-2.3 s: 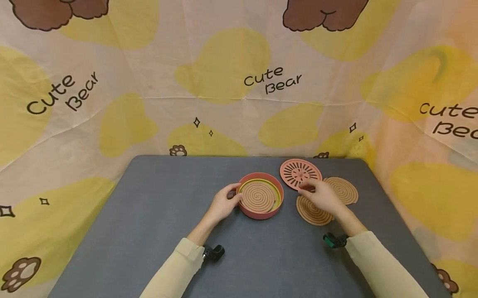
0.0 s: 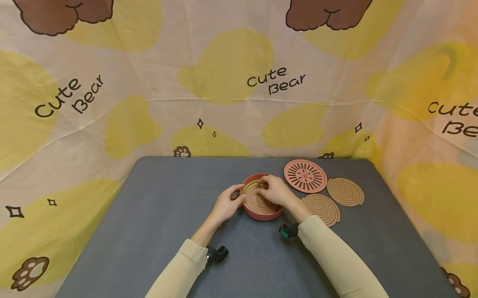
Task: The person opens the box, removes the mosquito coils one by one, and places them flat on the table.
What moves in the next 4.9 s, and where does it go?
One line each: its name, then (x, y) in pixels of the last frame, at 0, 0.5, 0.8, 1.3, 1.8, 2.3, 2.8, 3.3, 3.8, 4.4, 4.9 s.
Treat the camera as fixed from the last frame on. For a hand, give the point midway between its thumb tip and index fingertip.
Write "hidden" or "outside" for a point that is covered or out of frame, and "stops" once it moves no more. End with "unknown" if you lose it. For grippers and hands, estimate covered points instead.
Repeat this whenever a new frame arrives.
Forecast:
tan spiral mosquito coil: (261, 199) (262, 198) (263, 198) (264, 197) (266, 196) (280, 191) (295, 194) (317, 199) (344, 205) (362, 217) (364, 225)
right hand: (253, 188) (255, 185) (257, 185) (258, 187) (264, 182) (278, 178) (294, 180) (317, 186) (347, 192) (366, 205) (365, 214)

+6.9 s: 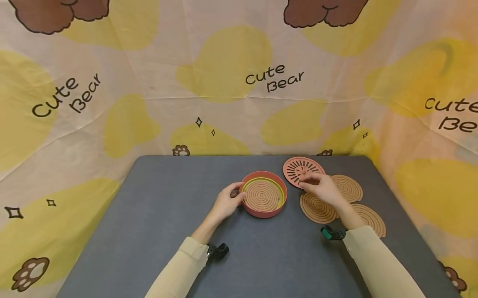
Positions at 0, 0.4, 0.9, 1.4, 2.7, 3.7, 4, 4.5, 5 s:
left hand: (242, 188) (242, 189) (242, 189) (240, 188) (264, 179) stops
right hand: (297, 183) (283, 178) (279, 181) (277, 186) stops

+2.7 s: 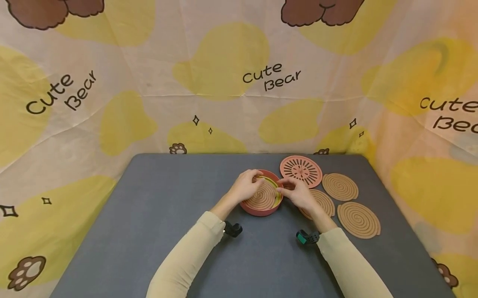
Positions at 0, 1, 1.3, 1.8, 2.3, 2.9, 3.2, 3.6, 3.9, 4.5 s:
tan spiral mosquito coil: (260, 195) (260, 195) (260, 195) (261, 194) (261, 193) (246, 185) (230, 181) (212, 180) (197, 179) (175, 185)
left hand: (261, 177) (262, 182) (262, 181) (262, 180) (261, 180) (240, 171) (223, 167) (205, 167) (187, 167) (164, 176)

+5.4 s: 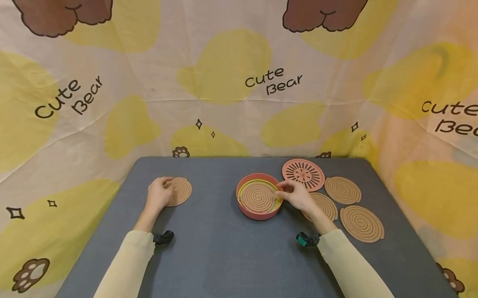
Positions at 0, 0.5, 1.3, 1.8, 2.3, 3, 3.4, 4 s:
left hand: (170, 182) (195, 175) (229, 172) (248, 174) (261, 181) (262, 185) stops

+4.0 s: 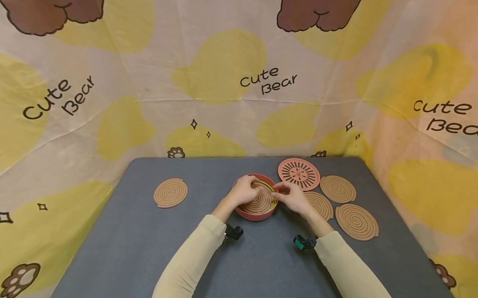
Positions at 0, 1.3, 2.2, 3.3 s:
tan spiral mosquito coil: (255, 199) (257, 197) (248, 185) (207, 179)
left hand: (259, 185) (257, 184) (246, 172) (199, 167)

